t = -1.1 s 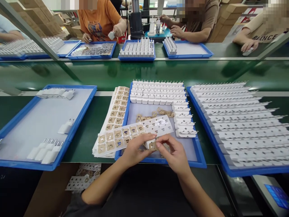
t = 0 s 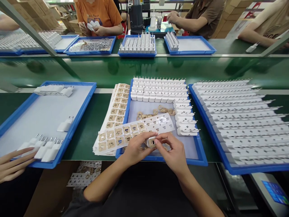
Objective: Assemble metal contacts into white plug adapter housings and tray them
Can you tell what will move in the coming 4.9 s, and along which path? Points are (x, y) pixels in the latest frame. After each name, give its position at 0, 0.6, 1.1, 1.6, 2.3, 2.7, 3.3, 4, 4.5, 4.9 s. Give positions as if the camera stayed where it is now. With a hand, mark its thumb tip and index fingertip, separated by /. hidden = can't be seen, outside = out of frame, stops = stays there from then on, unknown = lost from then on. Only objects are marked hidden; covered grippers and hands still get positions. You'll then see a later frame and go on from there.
left hand: (156, 146)/(157, 134) (155, 146)/(155, 133) (153, 146)/(149, 130) (151, 145)/(149, 132) (153, 146)/(152, 136) (152, 146)/(154, 136) (154, 145)/(152, 132) (154, 142)/(150, 126) (152, 145)/(154, 135) (151, 146)/(154, 137)
right hand: (157, 140)/(156, 140) (155, 139)/(158, 133) (156, 140)/(153, 133) (154, 139)/(153, 133) (154, 140)/(153, 136) (155, 139)/(154, 136) (157, 138)/(155, 138) (158, 143)/(157, 142) (156, 139)/(158, 139) (156, 138)/(157, 139)

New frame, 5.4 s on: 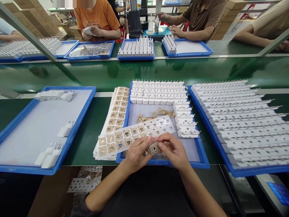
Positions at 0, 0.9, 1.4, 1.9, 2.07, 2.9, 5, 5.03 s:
white plug adapter: (154, 148) (154, 148) (155, 150) (155, 147) (155, 148) (156, 148) (25, 154) (29, 154)
left hand: (154, 149)/(151, 137) (155, 149)/(155, 138) (153, 150)/(156, 141) (155, 150)/(156, 138) (156, 150)/(156, 139) (156, 150)/(155, 138) (30, 154)/(18, 156) (32, 155)/(20, 156)

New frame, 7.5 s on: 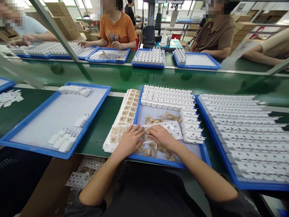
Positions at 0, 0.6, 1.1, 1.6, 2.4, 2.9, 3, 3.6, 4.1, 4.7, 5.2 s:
white plug adapter: (189, 139) (189, 139) (189, 139) (189, 139) (166, 134) (161, 140) (161, 140) (161, 142) stops
tan square sticker: hidden hidden hidden hidden (178, 163) (170, 153) (169, 154) (167, 146) (166, 144) stops
left hand: (144, 139)/(147, 132) (144, 140)/(148, 137) (143, 139)/(150, 132) (161, 138)/(164, 133) (166, 131)/(162, 126) (157, 136)/(161, 134) (157, 137)/(162, 135) (163, 149)/(164, 136) stops
right hand: (149, 134)/(149, 136) (151, 134)/(149, 135) (153, 130)/(150, 132) (173, 154)/(166, 150) (183, 158)/(182, 159) (171, 150)/(170, 151) (172, 149)/(170, 150) (170, 145)/(170, 145) (171, 141)/(169, 141) stops

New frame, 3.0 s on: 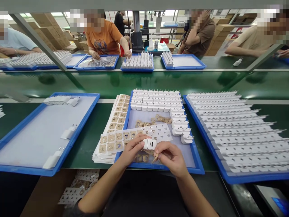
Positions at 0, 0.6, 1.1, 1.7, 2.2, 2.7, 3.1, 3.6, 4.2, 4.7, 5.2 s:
tan square sticker: (155, 158) (153, 150) (153, 148) (152, 147) (152, 148) (152, 147) (157, 146) (152, 146) (152, 147) (151, 148) (149, 147)
left hand: (144, 142)/(150, 138) (151, 153)/(153, 140) (152, 154)/(153, 139) (152, 154)/(153, 140) (152, 154)/(153, 139) (152, 153)/(153, 139) (151, 151)/(152, 138) (152, 152)/(153, 139) (153, 153)/(153, 139) (152, 153)/(153, 141) (150, 152)/(149, 141)
right hand: (157, 153)/(157, 154) (156, 148)/(157, 149) (157, 145)/(156, 145) (156, 145)/(156, 145) (156, 146)/(155, 145) (158, 146)/(155, 145) (162, 145)/(160, 143) (157, 143)/(156, 143) (156, 144)/(155, 144) (154, 143)/(154, 143) (154, 145)/(149, 142)

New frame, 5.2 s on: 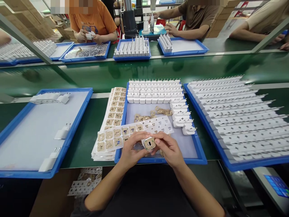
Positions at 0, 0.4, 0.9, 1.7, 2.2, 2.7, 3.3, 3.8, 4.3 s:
white plug adapter: (149, 143) (149, 144) (150, 145) (151, 148) (152, 146) (153, 144) (153, 147) stops
tan square sticker: (149, 143) (149, 145) (150, 146) (151, 149) (152, 147) (154, 145) (154, 148) (154, 149) (155, 150)
left hand: (151, 148)/(149, 137) (151, 149)/(149, 140) (152, 147)/(152, 141) (153, 152)/(152, 142) (153, 154)/(151, 141) (154, 150)/(152, 139) (154, 150)/(155, 144) stops
right hand: (155, 141)/(150, 137) (153, 139)/(151, 138) (153, 140)/(151, 139) (150, 145)/(153, 141) (157, 140)/(155, 139) (161, 144)/(160, 143) (157, 141)/(157, 141) stops

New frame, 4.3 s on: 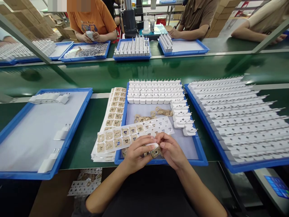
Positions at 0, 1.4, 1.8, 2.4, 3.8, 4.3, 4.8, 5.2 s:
white plug adapter: (155, 150) (66, 131) (60, 135) (56, 141) stops
white plug adapter: (190, 132) (190, 132) (190, 132) (190, 132) (193, 129) (156, 133) (152, 142) (151, 142)
tan square sticker: hidden hidden hidden hidden hidden (167, 157) (156, 148) (153, 145)
left hand: (154, 153)/(156, 147) (68, 136)/(56, 133) (68, 132)/(60, 127) (132, 127)/(135, 120) (195, 136)/(197, 142) (159, 141)/(158, 126) (150, 148)/(150, 138) (150, 147)/(150, 137)

